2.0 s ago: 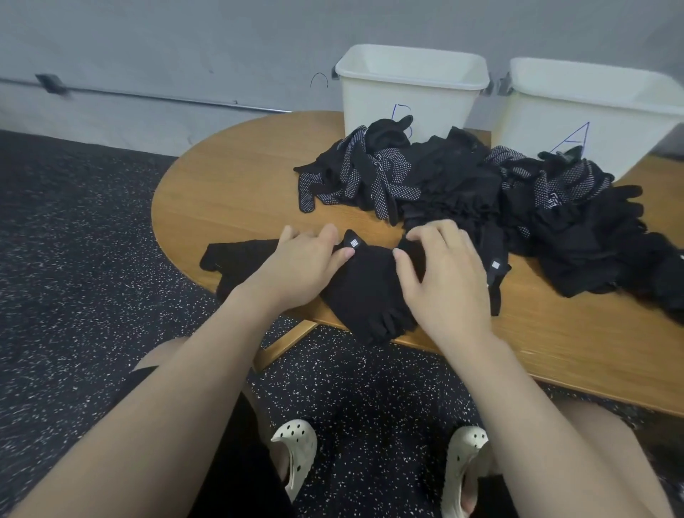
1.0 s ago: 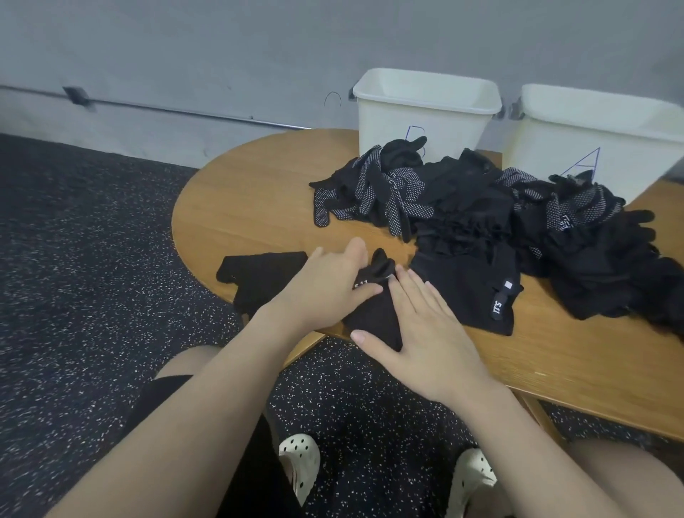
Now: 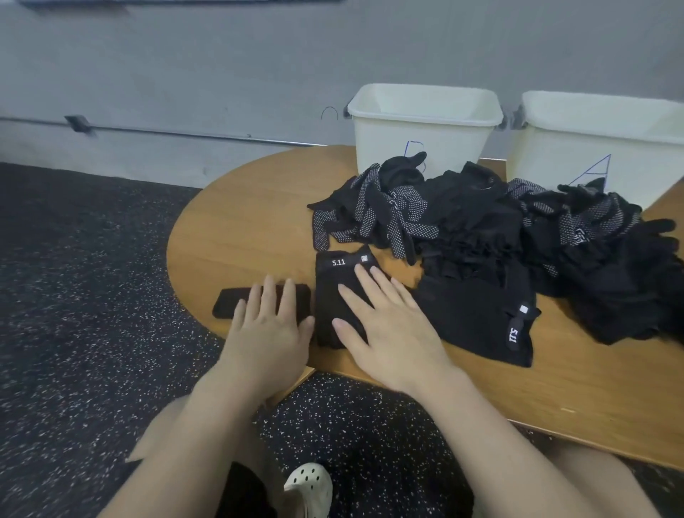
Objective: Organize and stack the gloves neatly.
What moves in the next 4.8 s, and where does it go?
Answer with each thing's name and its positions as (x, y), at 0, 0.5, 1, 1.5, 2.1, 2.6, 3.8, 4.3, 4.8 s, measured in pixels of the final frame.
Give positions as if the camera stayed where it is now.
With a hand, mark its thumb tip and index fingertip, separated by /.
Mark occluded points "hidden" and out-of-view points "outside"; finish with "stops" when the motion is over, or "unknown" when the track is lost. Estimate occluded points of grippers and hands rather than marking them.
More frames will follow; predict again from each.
black fingerless glove: (478, 315) (478, 315) (479, 321) (496, 338) (520, 351) (541, 378) (564, 409) stops
black fingerless glove: hidden hidden (490, 277) (490, 277) (490, 277) (490, 277) (572, 301) (538, 317) (521, 278)
left hand: (307, 311)/(287, 275) (320, 277)/(308, 241) (445, 319)/(434, 282) (452, 336)/(438, 312) (439, 342)/(459, 335) (512, 425)/(496, 390) (528, 343)/(523, 286) (531, 316)/(535, 303) (503, 285)/(489, 281)
right hand: (337, 314)/(340, 277) (386, 314)/(384, 279) (504, 337)/(530, 300) (523, 341)/(519, 321) (550, 356)/(543, 344) (580, 357)/(567, 352) (613, 315)/(603, 303) (565, 328)/(557, 316) (572, 311)/(563, 306)

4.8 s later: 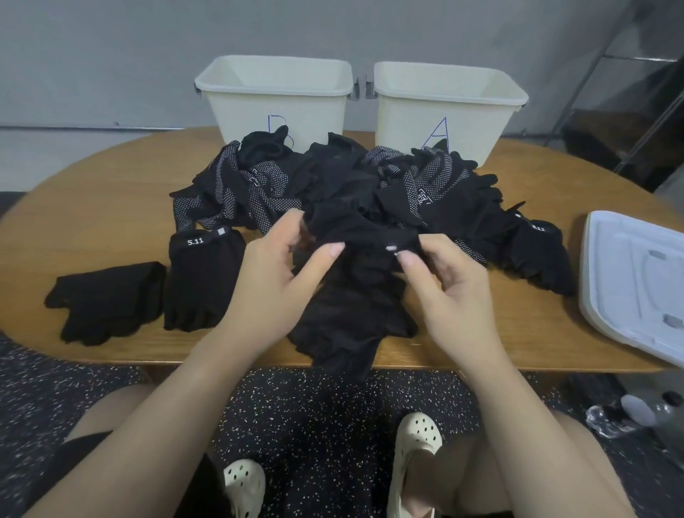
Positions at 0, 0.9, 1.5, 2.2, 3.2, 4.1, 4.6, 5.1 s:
black fingerless glove: (358, 235) (335, 257) (355, 290) (365, 296) (368, 302) (364, 313) (401, 306) (401, 306)
black glove with white grip dots: (468, 214) (468, 214) (468, 214) (468, 214) (468, 214) (468, 214) (468, 214) (481, 198)
left hand: (335, 244)/(326, 242) (316, 282)/(326, 268) (299, 349)/(353, 310) (338, 316)/(348, 275) (338, 309)/(331, 274) (348, 290)/(339, 263) (401, 327)/(403, 276) (401, 324)/(401, 272)
right hand: (401, 257)/(395, 254) (404, 232)/(359, 264) (372, 277)/(361, 267) (379, 278)/(377, 274) (407, 263)/(411, 270) (389, 296)/(404, 323) (434, 240)/(434, 225) (442, 244)/(443, 217)

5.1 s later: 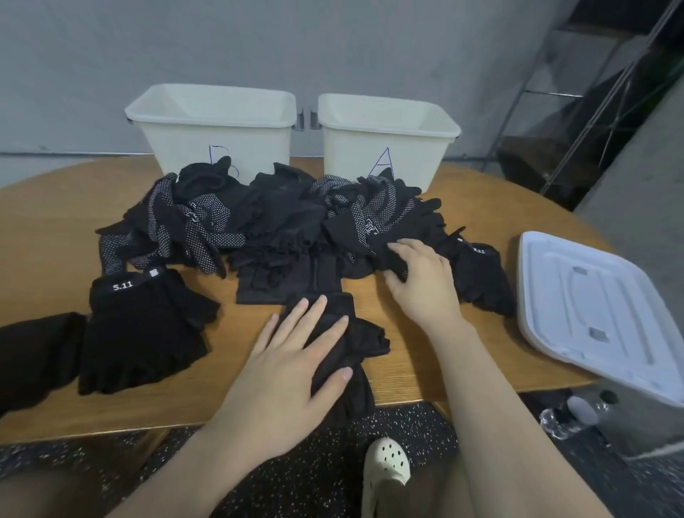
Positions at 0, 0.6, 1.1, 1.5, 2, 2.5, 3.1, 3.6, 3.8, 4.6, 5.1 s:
black fingerless glove: (351, 340) (351, 340) (335, 365) (398, 345) stops
black glove with white grip dots: (417, 233) (419, 236) (345, 278) (229, 358) (247, 370) (268, 357) stops
black glove with white grip dots: (372, 217) (372, 217) (372, 217) (372, 217) (372, 217) (372, 217) (372, 217) (364, 217) (362, 216) (355, 229) (311, 290)
left hand: (348, 364)/(348, 307) (353, 362)/(349, 303) (300, 344)/(297, 299) (233, 337)/(236, 327) (252, 326)/(238, 345) (259, 320)/(246, 305) (300, 370)/(298, 312) (279, 349)/(284, 312) (257, 344)/(265, 314) (271, 356)/(279, 332) (220, 298)/(241, 282)
right hand: (390, 271)/(390, 244) (439, 218)/(424, 210) (383, 221)/(362, 220) (284, 266)/(307, 301) (286, 317)/(293, 343) (324, 319)/(320, 321) (353, 312)/(348, 315) (346, 255)/(352, 238) (358, 240)/(356, 238) (379, 226)/(375, 230) (356, 253)/(341, 249)

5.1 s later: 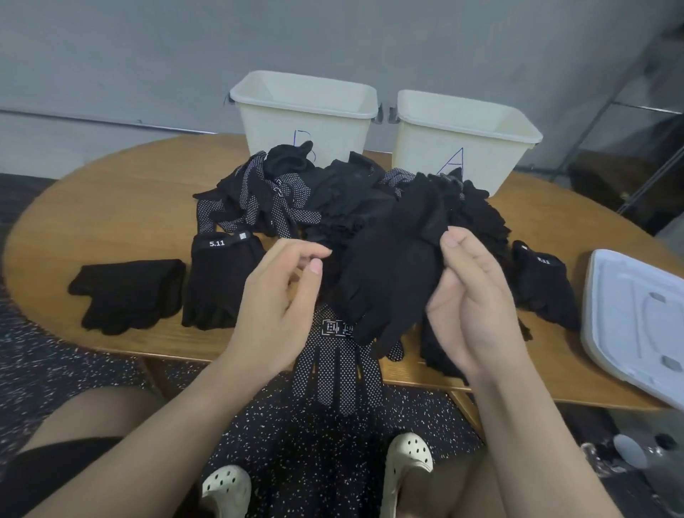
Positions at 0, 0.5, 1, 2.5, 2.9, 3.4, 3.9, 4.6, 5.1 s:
black glove with white grip dots: (390, 267) (348, 309) (345, 318) (331, 326) (331, 323) (349, 342) (336, 327) stops
black glove with white grip dots: (276, 198) (276, 198) (276, 198) (276, 198) (276, 198) (276, 198) (276, 198) (276, 198) (259, 185)
left hand: (313, 261)/(327, 251) (333, 276)/(319, 267) (344, 262)/(319, 292) (314, 287)/(308, 299) (322, 283)/(314, 285) (351, 317)/(354, 284) (362, 346)/(349, 280) (286, 280)/(283, 243) (264, 283)/(264, 248)
right hand: (440, 238)/(423, 234) (383, 261)/(367, 271) (344, 274)/(338, 278) (362, 295)/(367, 298) (364, 299)/(368, 301) (361, 306)/(367, 299) (363, 318)/(358, 304) (345, 276)/(342, 266) (243, 192)/(263, 169)

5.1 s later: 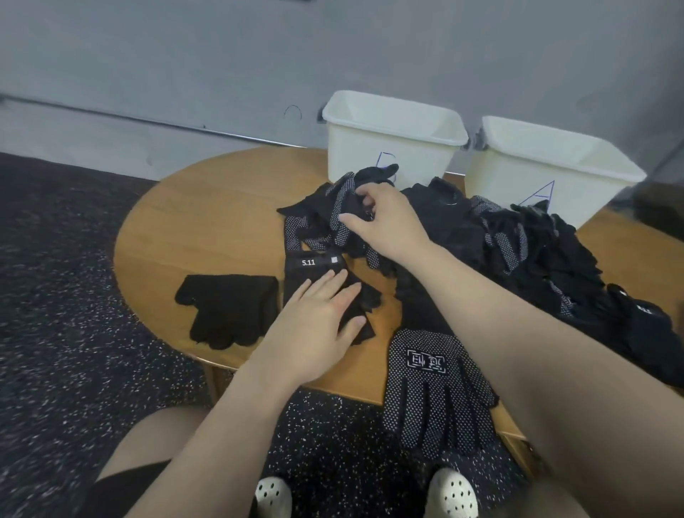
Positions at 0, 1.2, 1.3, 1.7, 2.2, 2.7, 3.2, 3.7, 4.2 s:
black glove with white grip dots: (353, 208) (431, 235) (444, 246) (466, 273) (514, 280) (511, 315) (447, 333) (462, 345) (437, 369)
left hand: (362, 311)/(359, 273) (365, 294)/(361, 276) (368, 292)/(366, 274) (426, 253)/(442, 212) (445, 243)/(441, 218) (443, 307)/(448, 318) (434, 302)/(433, 280) (455, 308)/(475, 334) (428, 338)/(432, 376)
right hand: (341, 215)/(357, 192) (460, 230)/(457, 237) (469, 252)/(466, 258) (494, 285)/(489, 292) (547, 291)/(540, 296) (554, 322)/(569, 334) (523, 328)/(476, 322) (499, 325)/(486, 341) (476, 347)/(461, 368)

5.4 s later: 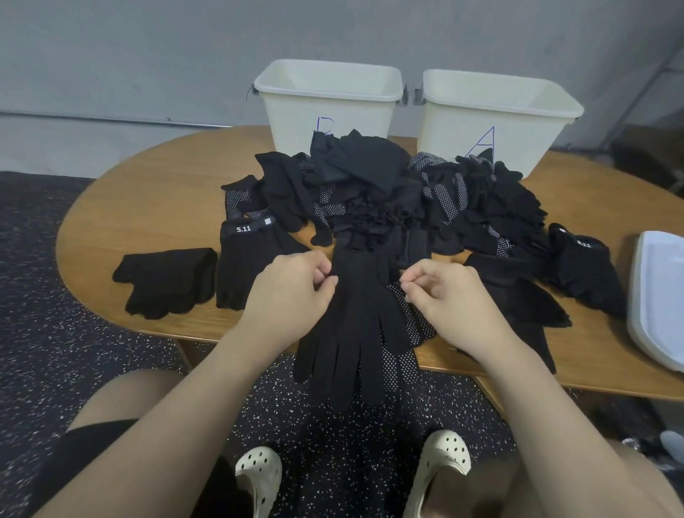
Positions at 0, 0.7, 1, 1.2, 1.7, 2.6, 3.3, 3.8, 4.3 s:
left hand: (334, 274)/(327, 278) (349, 262)/(335, 266) (344, 263)/(326, 272) (340, 264)/(321, 275) (347, 264)/(339, 263) (362, 327)/(361, 276) (352, 271)/(356, 251) (357, 279)/(347, 269) (360, 270)/(350, 270)
right hand: (405, 284)/(402, 290) (390, 301)/(402, 311) (397, 289)/(407, 301) (399, 291)/(405, 302) (404, 299)/(409, 306) (376, 327)/(368, 288) (382, 308)/(384, 284) (372, 275)/(393, 264) (370, 280)/(389, 281)

